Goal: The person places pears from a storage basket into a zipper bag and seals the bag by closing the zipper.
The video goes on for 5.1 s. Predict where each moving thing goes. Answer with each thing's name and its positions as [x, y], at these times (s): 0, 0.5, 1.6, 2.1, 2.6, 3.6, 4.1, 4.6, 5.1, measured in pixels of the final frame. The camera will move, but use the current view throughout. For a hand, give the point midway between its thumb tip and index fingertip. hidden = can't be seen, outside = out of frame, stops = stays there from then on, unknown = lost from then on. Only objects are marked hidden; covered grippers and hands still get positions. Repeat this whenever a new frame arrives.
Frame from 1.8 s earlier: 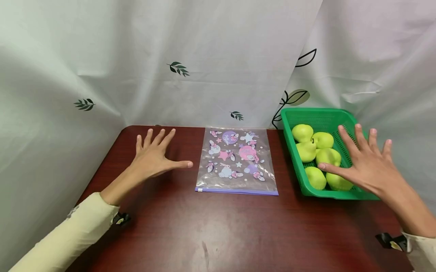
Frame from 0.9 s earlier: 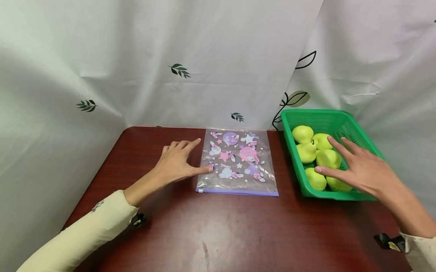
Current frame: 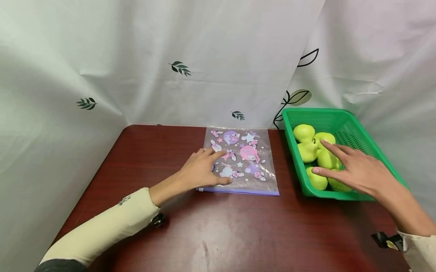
clear printed zipper bag: [238, 161] [238, 161] [238, 161] [238, 161] [237, 161] [227, 163] [218, 164] [210, 167] [215, 158]
green pear: [316, 178] [316, 178] [316, 178] [316, 179] [320, 180] [325, 176] [330, 167] [333, 158] [323, 144]
left hand: [226, 167] [233, 183] [237, 194] [237, 190] [234, 191] [228, 168] [225, 150] [226, 138] [230, 124]
right hand: [319, 155] [319, 163] [316, 176] [317, 177] [319, 179] [326, 174] [336, 165] [336, 159] [323, 139]

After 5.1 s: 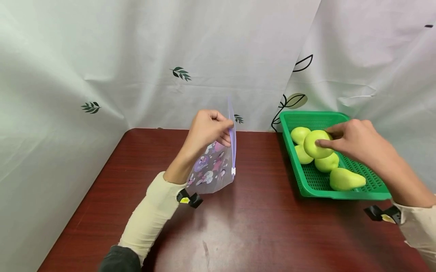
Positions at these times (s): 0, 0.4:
green pear: [318, 144] [306, 129]
right hand: [318, 139] [311, 125]

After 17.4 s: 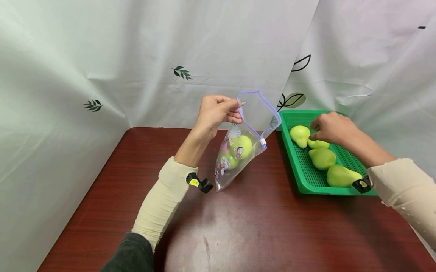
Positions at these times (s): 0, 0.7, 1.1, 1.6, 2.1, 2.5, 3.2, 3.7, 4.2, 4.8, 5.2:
green pear: [324, 159] [324, 159] [324, 159] [323, 158] [323, 158] [321, 159] [316, 160] [316, 162] [315, 159] [316, 150] [317, 141]
right hand: [310, 134] [316, 145] [318, 148] [321, 152] [325, 154] [325, 154] [318, 160] [316, 159] [316, 156] [318, 147] [318, 138]

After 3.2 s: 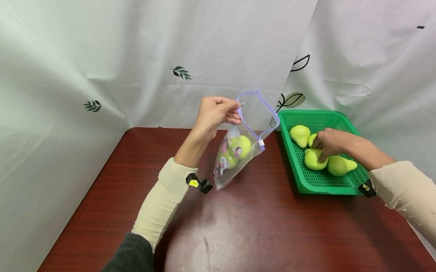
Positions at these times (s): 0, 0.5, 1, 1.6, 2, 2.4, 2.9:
green pear: [315, 159] [315, 161] [315, 159] [315, 149] [316, 140] [314, 134] [312, 123]
right hand: [318, 159] [315, 159] [315, 156] [317, 147] [318, 138] [317, 132] [316, 121]

